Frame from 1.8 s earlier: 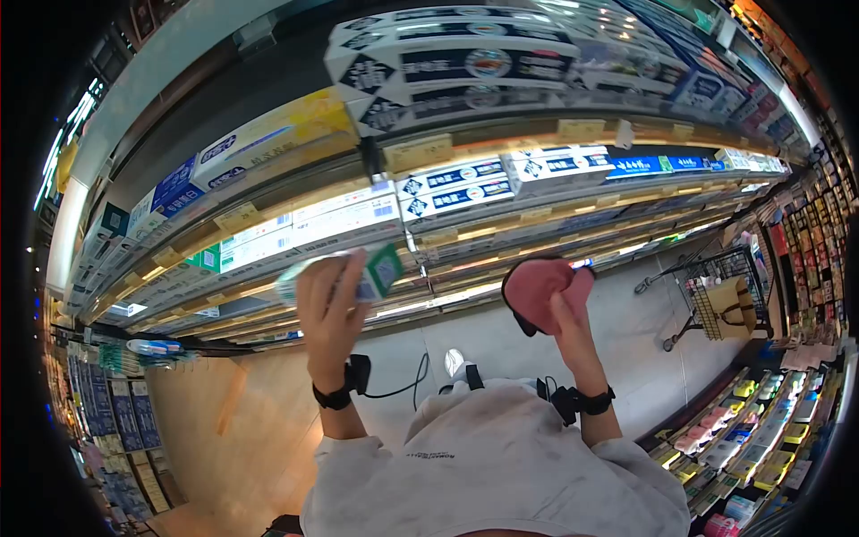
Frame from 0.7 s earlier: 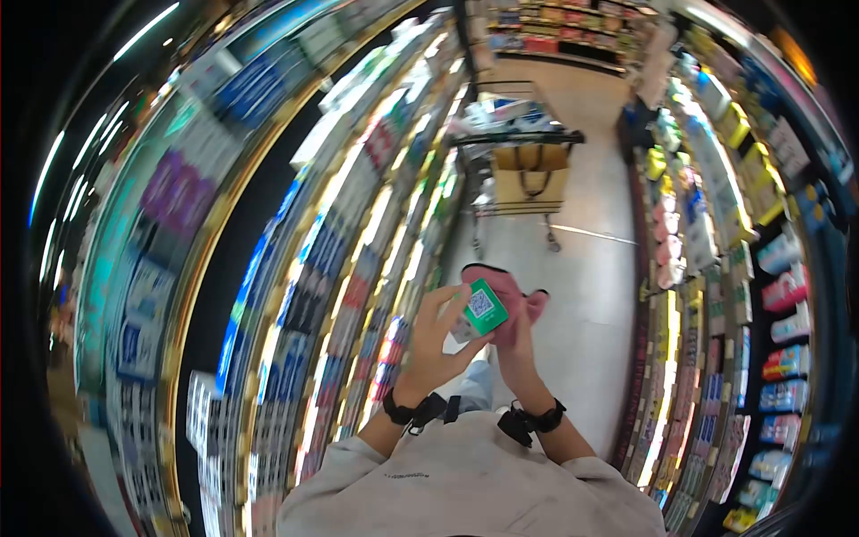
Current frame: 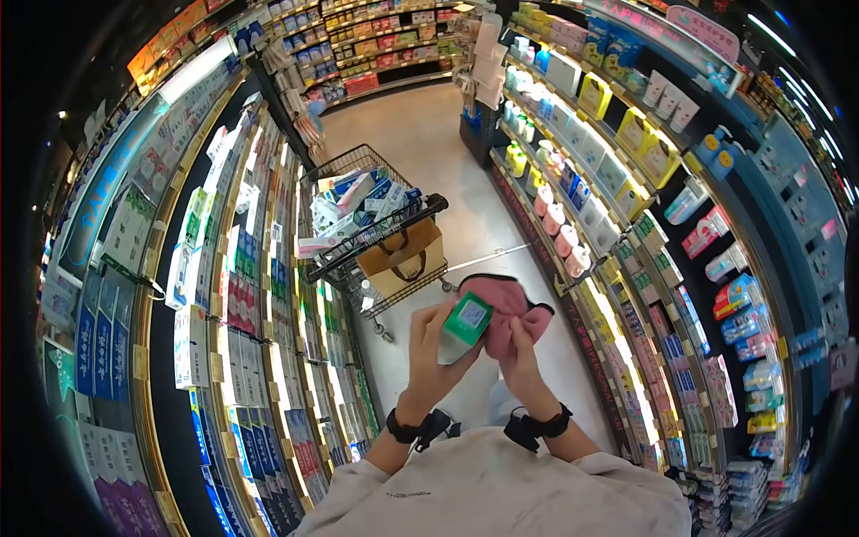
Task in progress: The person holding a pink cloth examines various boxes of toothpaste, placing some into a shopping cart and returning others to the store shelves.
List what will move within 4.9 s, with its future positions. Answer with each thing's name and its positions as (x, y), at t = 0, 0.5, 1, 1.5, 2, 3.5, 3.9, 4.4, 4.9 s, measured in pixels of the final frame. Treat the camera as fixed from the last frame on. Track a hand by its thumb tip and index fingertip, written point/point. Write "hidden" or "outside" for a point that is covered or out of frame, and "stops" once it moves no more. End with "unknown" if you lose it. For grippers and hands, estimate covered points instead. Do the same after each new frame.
pink and gray cloth: (507, 311) (557, 234) (545, 143) (448, 133) (425, 157) outside outside outside outside
green and white toothpaste box: (462, 328) (535, 209) (521, 153) (419, 133) (396, 155) hidden hidden hidden hidden
left hand: (473, 341)/(450, 299) (576, 206)/(529, 165) (537, 166)/(505, 127) (398, 116)/(375, 118) (395, 175)/(365, 192) outside outside unknown
right hand: (513, 319)/(492, 315) (549, 229)/(526, 230) (532, 147)/(533, 139) (442, 140)/(436, 139) (398, 142)/(397, 155) outside outside outside outside

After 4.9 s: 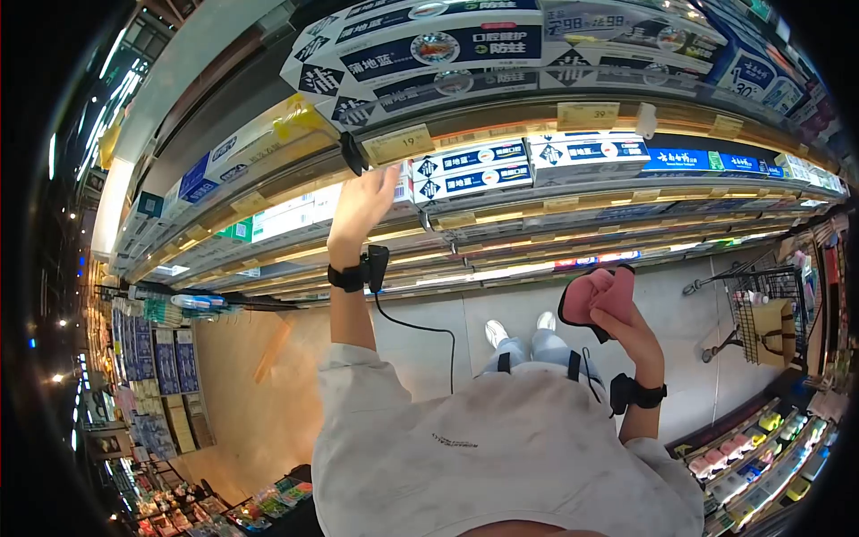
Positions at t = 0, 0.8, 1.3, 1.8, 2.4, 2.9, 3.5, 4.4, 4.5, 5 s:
pink and gray cloth: (597, 298) (588, 259) (565, 274) (383, 347) (260, 400) (214, 343) (205, 323) (286, 427) (315, 458) (446, 519)
left hand: (403, 171)/(391, 175) (462, 150)/(451, 140) (502, 216)/(498, 188) (303, 386)/(298, 392) (246, 436)/(244, 433) (124, 389)/(113, 376) (122, 375)/(115, 365) (143, 474)/(136, 475) (156, 505)/(150, 510) outside
right hand: (593, 312)/(591, 290) (585, 284)/(573, 252) (570, 275)/(563, 264) (377, 352)/(374, 334) (256, 409)/(260, 391) (210, 349)/(217, 339) (200, 329)/(209, 318) (276, 432)/(294, 416) (305, 461)/(322, 444) (440, 524)/(452, 506)

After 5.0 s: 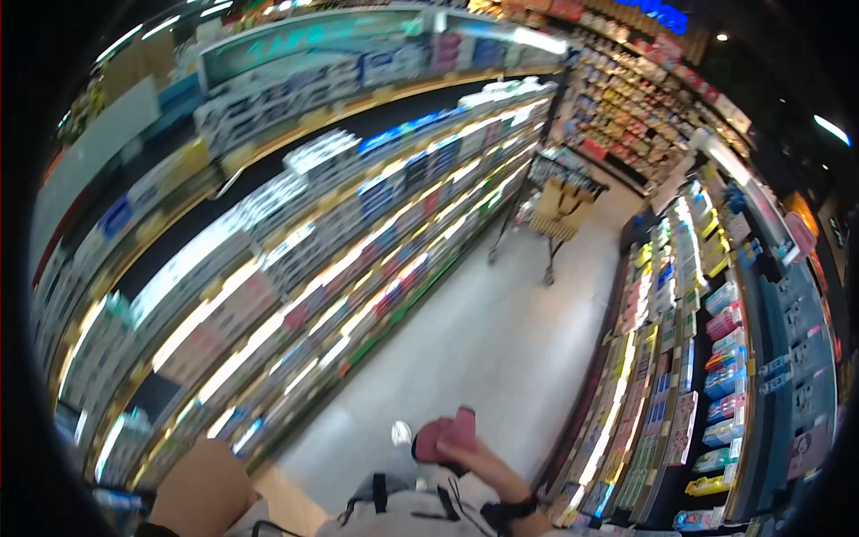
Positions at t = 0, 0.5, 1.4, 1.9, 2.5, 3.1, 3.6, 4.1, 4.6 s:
pink and gray cloth: (446, 439) (579, 317) (577, 180) (531, 153) (506, 149) (560, 147) (582, 161) (555, 191) (560, 212)
left hand: outside (502, 119)/(526, 95) (574, 163)/(569, 148) (521, 154)/(519, 144) (486, 140)/(481, 136) (545, 140)/(543, 138) (576, 159)/(567, 145) (564, 194)/(539, 175) (547, 201)/(535, 184)
right hand: (443, 441)/(437, 428) (576, 312)/(579, 312) (582, 183)/(575, 183) (544, 154)/(542, 152) (531, 154)/(527, 156) (580, 158)/(575, 153) (579, 160)/(577, 153) (555, 185)/(548, 181) (556, 203)/(551, 206)

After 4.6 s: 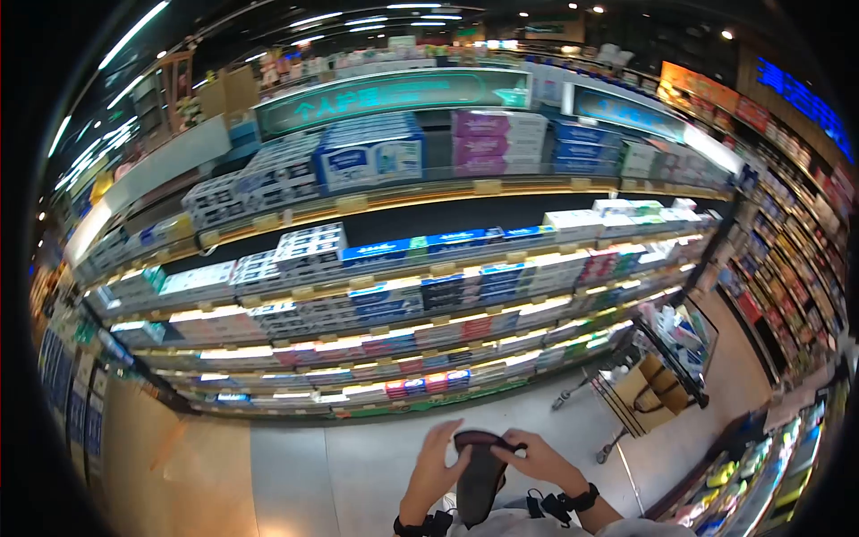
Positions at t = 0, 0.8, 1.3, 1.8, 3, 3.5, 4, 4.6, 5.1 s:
pink and gray cloth: (479, 470) (597, 388) (515, 290) (450, 223) (477, 221) (491, 221) (505, 220) (515, 227) (511, 223)
left hand: (466, 446)/(459, 416) (600, 372)/(598, 371) (521, 279)/(516, 275) (460, 213)/(457, 210) (487, 216)/(484, 213) (497, 206)/(495, 204) (513, 214)/(511, 211) (527, 218)/(522, 222) (537, 236)/(535, 228)
right hand: (494, 452)/(498, 447) (608, 384)/(614, 365) (652, 351)/(645, 352) (624, 303)/(619, 303) (648, 279)/(641, 281) (651, 289)/(644, 290) (655, 289)/(649, 291) (638, 286)/(631, 287) (619, 265)/(615, 265)

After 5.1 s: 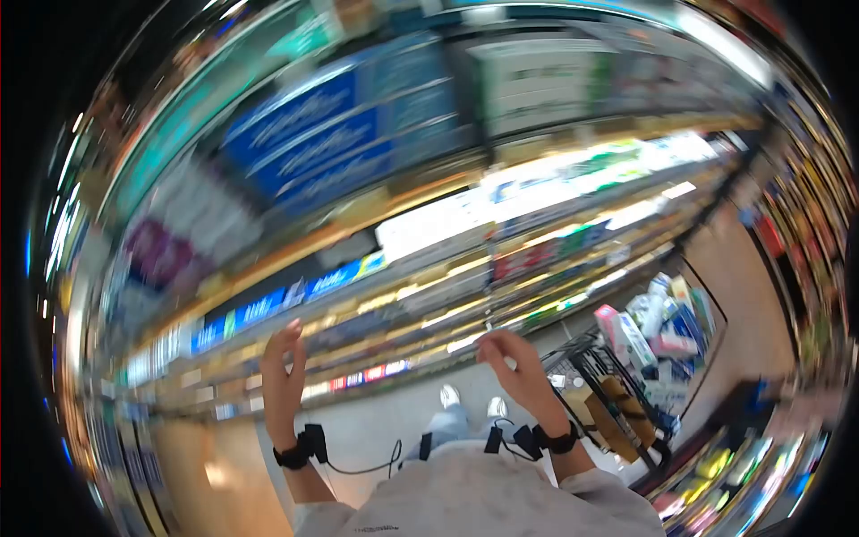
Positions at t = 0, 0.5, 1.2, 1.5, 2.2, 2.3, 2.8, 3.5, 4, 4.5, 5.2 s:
pink and gray cloth: (346, 250) (346, 250) (274, 261) (233, 284) (292, 228) (308, 220) (328, 224) (371, 458) (434, 496) (462, 530) (646, 515)
left hand: (299, 342)/(297, 325) (263, 499)/(260, 493) outside/(257, 534) outside/(261, 534) outside/(254, 535) outside/(257, 536) (263, 533)/(264, 528) (315, 496)/(301, 476) (423, 515)/(428, 499) outside (689, 521)/(690, 515)
right hand: (486, 348)/(480, 344) (307, 319)/(297, 289) (247, 287)/(257, 276) (215, 313)/(221, 302) (261, 248)/(257, 236) (282, 252)/(280, 238) (293, 251)/(286, 246) (341, 491)/(320, 450) (449, 527)/(434, 517) outside outside/(710, 536)

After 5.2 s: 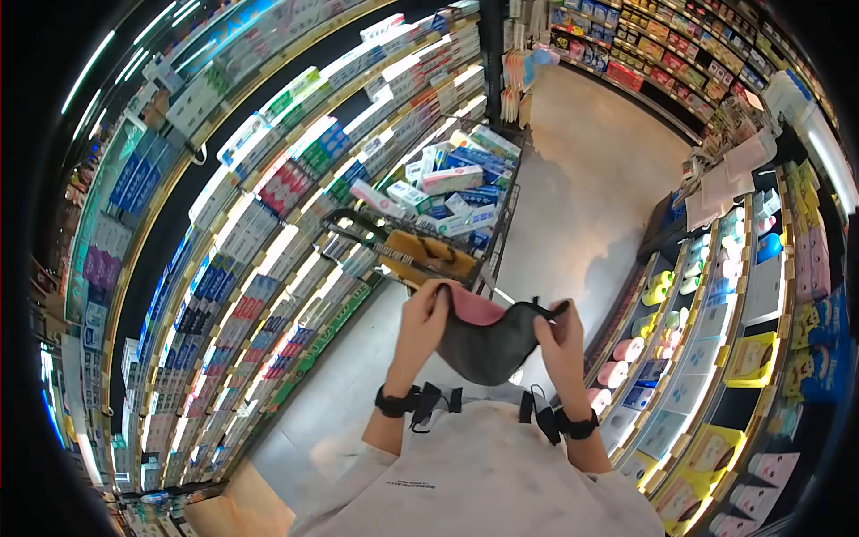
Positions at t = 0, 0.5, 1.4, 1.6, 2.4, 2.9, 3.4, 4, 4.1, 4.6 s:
pink and gray cloth: (489, 336) (599, 286) (525, 158) (510, 160) (444, 144) stops
left hand: (447, 289)/(452, 285) (629, 245)/(630, 230) (500, 90)/(514, 99) (504, 90)/(506, 101) (548, 199)/(544, 213) (582, 273)/(574, 280) (575, 272)/(569, 282) (559, 231)/(556, 243) (557, 231)/(553, 242) (534, 227)/(528, 236)
right hand: (537, 317)/(548, 314) (631, 264)/(633, 258) (534, 103)/(530, 100) (519, 81)/(508, 68) (478, 144)/(465, 143) (487, 201)/(490, 197) (479, 188)/(469, 200) (507, 187)/(494, 196) (508, 186)/(493, 195) (466, 126)/(458, 122)

